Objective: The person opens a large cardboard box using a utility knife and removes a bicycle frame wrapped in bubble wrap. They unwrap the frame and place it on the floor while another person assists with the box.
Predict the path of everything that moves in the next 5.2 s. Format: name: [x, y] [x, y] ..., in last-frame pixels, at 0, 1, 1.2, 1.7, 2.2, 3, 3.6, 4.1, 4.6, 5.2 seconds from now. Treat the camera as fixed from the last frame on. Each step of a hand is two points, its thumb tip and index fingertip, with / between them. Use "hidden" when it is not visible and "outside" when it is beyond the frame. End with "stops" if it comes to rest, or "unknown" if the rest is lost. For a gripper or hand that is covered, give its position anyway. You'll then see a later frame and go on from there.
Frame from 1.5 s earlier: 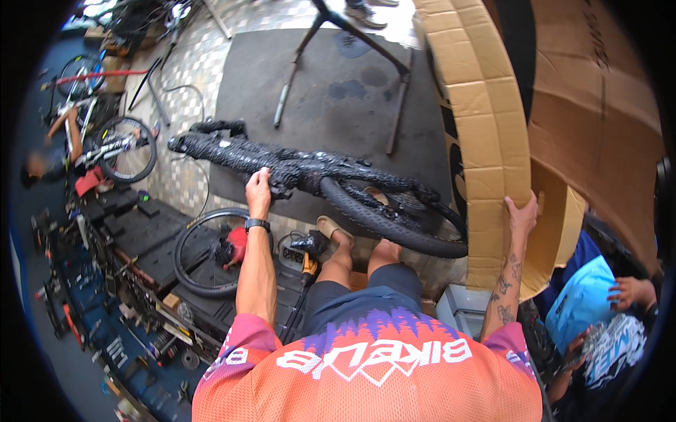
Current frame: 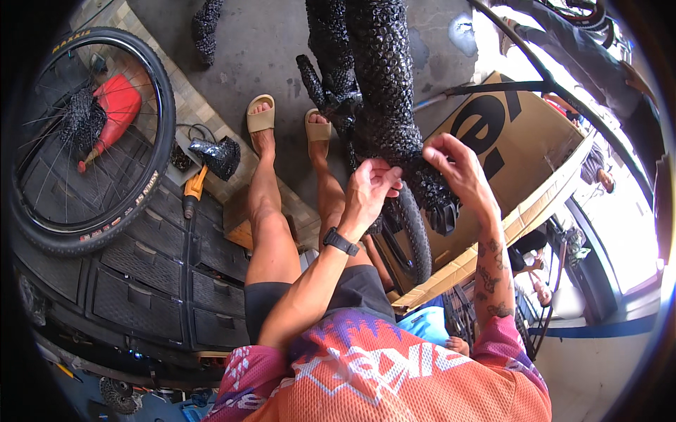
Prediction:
bicycle frame in black protective wrap: [375, 105] [382, 93] [384, 92] [368, 86] [350, 63] [362, 80] [348, 52] [386, 94] [368, 93] [400, 91]
orange and blue utility knife: hidden hidden hidden hidden [133, 390] [105, 405] [425, 117] [403, 124] [426, 83] [414, 129]
left hand: [396, 169]/[393, 171] [403, 129]/[399, 126] [410, 128]/[409, 123] [394, 137]/[398, 129] [129, 391]/[127, 389] [97, 401]/[86, 390] [416, 110]/[422, 105] [400, 117]/[405, 114] [422, 81]/[425, 69] [411, 149]/[400, 146]
right hand: [428, 148]/[430, 148] [406, 121]/[405, 124] [405, 108]/[393, 123] [413, 139]/[409, 141] [411, 107]/[407, 121] [413, 115]/[397, 123] [429, 122]/[415, 134] [428, 121]/[415, 133] [427, 136]/[407, 145] [404, 149]/[384, 158]

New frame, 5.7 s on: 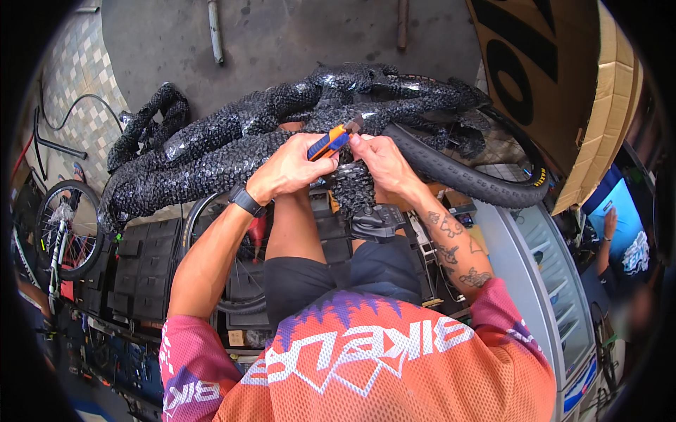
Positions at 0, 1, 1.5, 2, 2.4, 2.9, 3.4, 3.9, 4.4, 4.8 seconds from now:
bicycle frame in black protective wrap: [287, 129] [291, 140] [288, 139] [278, 142] [267, 143] [289, 139] [304, 133] [304, 134] [304, 139] [314, 144]
orange and blue utility knife: [332, 141] [282, 204] [306, 179] [327, 160] [312, 145] [330, 155] [331, 153] [329, 151] [334, 155] [309, 174]
left hand: [335, 163]/[328, 165] [296, 203]/[295, 198] [323, 192]/[320, 182] [343, 178]/[343, 167] [317, 158]/[310, 143] [353, 173]/[345, 169] [350, 168]/[345, 167] [352, 166]/[346, 166] [355, 175]/[352, 171] [319, 196]/[329, 184]
right hand: [350, 137]/[359, 161] [357, 201]/[354, 191] [369, 172]/[362, 156] [349, 151]/[380, 173] [357, 137]/[370, 159] [375, 142]/[382, 161] [380, 154]/[389, 170] [393, 163]/[390, 184] [389, 216]/[406, 219] [321, 259]/[326, 251]

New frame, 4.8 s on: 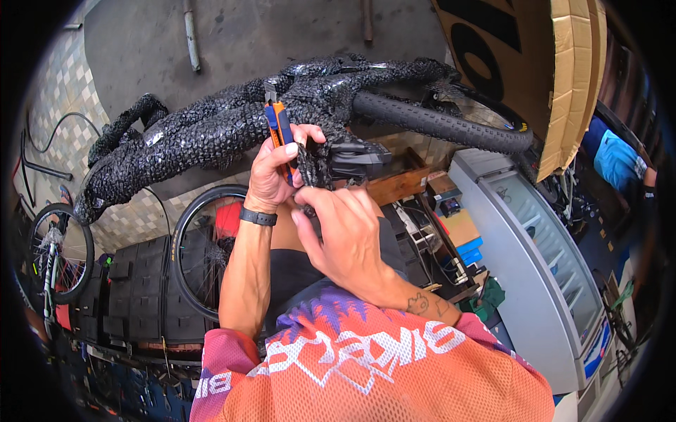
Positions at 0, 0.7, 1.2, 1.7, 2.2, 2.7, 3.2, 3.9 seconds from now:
bicycle frame in black protective wrap: [285, 111] [257, 124] [264, 131] [275, 130] [272, 138] [298, 143] [315, 154] [320, 156]
orange and blue utility knife: [280, 129] [278, 170] [263, 187] [263, 135] hidden hidden hidden hidden
left hand: [290, 149]/[300, 139] [296, 180]/[300, 175] [273, 181]/[272, 184] [261, 135]/[258, 142] [307, 156]/[300, 113] [310, 135]/[298, 129] [327, 162]/[289, 167] [368, 95]/[345, 78]
right hand: [297, 214]/[302, 198] [337, 198]/[333, 174] [353, 167]/[331, 176] [367, 160]/[353, 163] [394, 181]/[379, 183] [363, 150]/[335, 109] [372, 180]/[364, 161] [395, 106]/[374, 64]

